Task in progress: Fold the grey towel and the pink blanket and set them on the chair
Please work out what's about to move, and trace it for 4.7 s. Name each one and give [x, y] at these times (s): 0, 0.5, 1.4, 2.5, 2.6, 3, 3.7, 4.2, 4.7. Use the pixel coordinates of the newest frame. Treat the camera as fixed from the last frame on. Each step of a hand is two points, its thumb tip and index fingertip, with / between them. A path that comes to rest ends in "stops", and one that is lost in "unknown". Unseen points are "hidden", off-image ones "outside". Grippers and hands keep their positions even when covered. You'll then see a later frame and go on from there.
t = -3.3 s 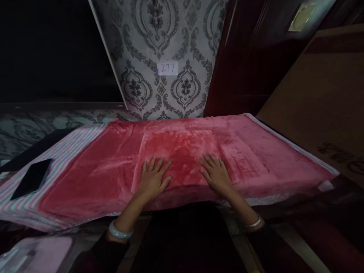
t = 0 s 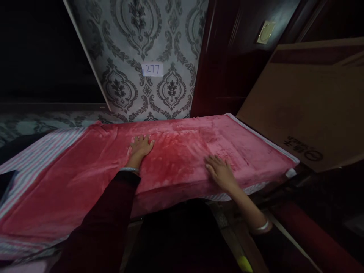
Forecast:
left hand: [153, 141]/[148, 136] [152, 141]/[147, 137] [151, 140]/[147, 136] [164, 162]/[161, 150] [164, 162]/[161, 150] [159, 165]/[158, 155] [168, 189]/[172, 173] [154, 192]/[157, 174] [135, 194]/[140, 175]
right hand: [206, 165]/[202, 158] [186, 139]/[187, 134] [172, 158]/[171, 148] [176, 167]/[175, 156] [176, 167]/[176, 155] [189, 174]/[186, 163] [185, 187]/[179, 173] [195, 185]/[192, 170] [212, 181]/[211, 166]

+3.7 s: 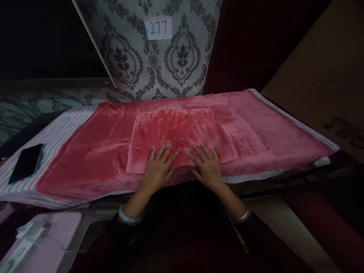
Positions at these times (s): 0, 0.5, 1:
left hand: [174, 168]/[178, 152] [160, 170]/[163, 153] [142, 170]/[146, 153]
right hand: [191, 167]/[186, 153] [201, 166]/[199, 150] [221, 163]/[221, 148]

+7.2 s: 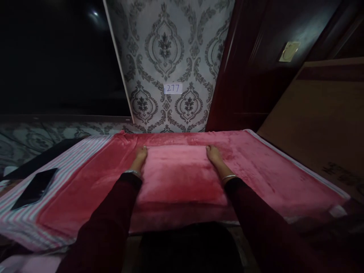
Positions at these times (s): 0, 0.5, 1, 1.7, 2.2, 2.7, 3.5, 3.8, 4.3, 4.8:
left hand: [146, 145]/[146, 146] [177, 172]/[173, 158] [177, 173]/[172, 159] [164, 175]/[163, 164] [176, 162]/[179, 153] [169, 150]/[168, 149] [167, 149]/[163, 150] [161, 148]/[158, 150] [152, 147]/[151, 150] [151, 146]/[148, 144]
right hand: [207, 147]/[206, 145] [180, 160]/[177, 152] [181, 161]/[179, 152] [171, 184]/[165, 174] [170, 186]/[165, 175] [171, 186]/[165, 175] [187, 153]/[187, 148] [190, 151]/[190, 149] [204, 148]/[202, 149] [204, 147]/[204, 146]

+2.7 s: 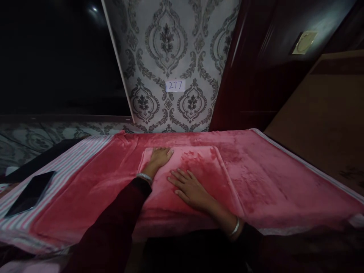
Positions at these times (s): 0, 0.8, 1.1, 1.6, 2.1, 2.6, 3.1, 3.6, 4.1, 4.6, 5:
left hand: [171, 152]/[170, 150] [169, 150]/[165, 151] [163, 149]/[159, 151] [153, 149]/[153, 152] [152, 147]/[149, 145] [183, 188]/[181, 173] [176, 187]/[172, 172] [142, 188]/[144, 176] [181, 191]/[180, 177] [182, 194]/[181, 179] [182, 194]/[181, 179]
right hand: [174, 192]/[167, 179] [191, 155]/[190, 150] [194, 153]/[193, 150] [208, 149]/[206, 150] [208, 149]/[208, 147] [187, 182]/[184, 169] [198, 180]/[196, 169] [215, 179]/[213, 169] [189, 187]/[185, 174] [188, 190]/[184, 176] [188, 190]/[184, 175]

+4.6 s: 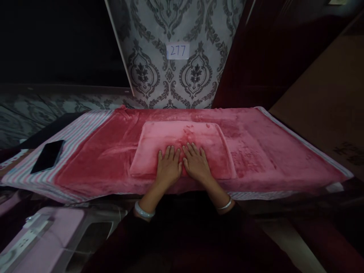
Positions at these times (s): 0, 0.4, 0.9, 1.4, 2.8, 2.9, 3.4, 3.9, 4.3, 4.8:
left hand: [179, 161]/[179, 150] [180, 161]/[179, 149] [177, 161]/[178, 150] [163, 160]/[160, 149] [170, 127]/[165, 125] [164, 125]/[159, 126] [156, 124]/[155, 126] [168, 122]/[167, 117] [178, 135]/[177, 126] [178, 136]/[178, 127]
right hand: [185, 158]/[182, 147] [185, 158]/[182, 147] [181, 162]/[177, 152] [204, 159]/[203, 149] [192, 131]/[192, 126] [192, 131]/[191, 126] [205, 127]/[204, 126] [205, 127]/[204, 126] [206, 126]/[206, 124] [182, 138]/[180, 130]

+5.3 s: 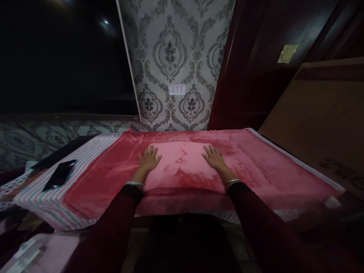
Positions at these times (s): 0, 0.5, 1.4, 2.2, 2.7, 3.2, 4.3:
left hand: [160, 155]/[157, 148] [180, 166]/[179, 157] [183, 170]/[180, 160] [181, 179]/[180, 169] [181, 181]/[180, 170] [167, 179]/[166, 170] [146, 175]/[142, 175]
right hand: [204, 154]/[204, 147] [190, 167]/[188, 157] [201, 170]/[199, 162] [188, 180]/[185, 169] [188, 180]/[186, 170] [214, 179]/[211, 170] [223, 175]/[223, 173]

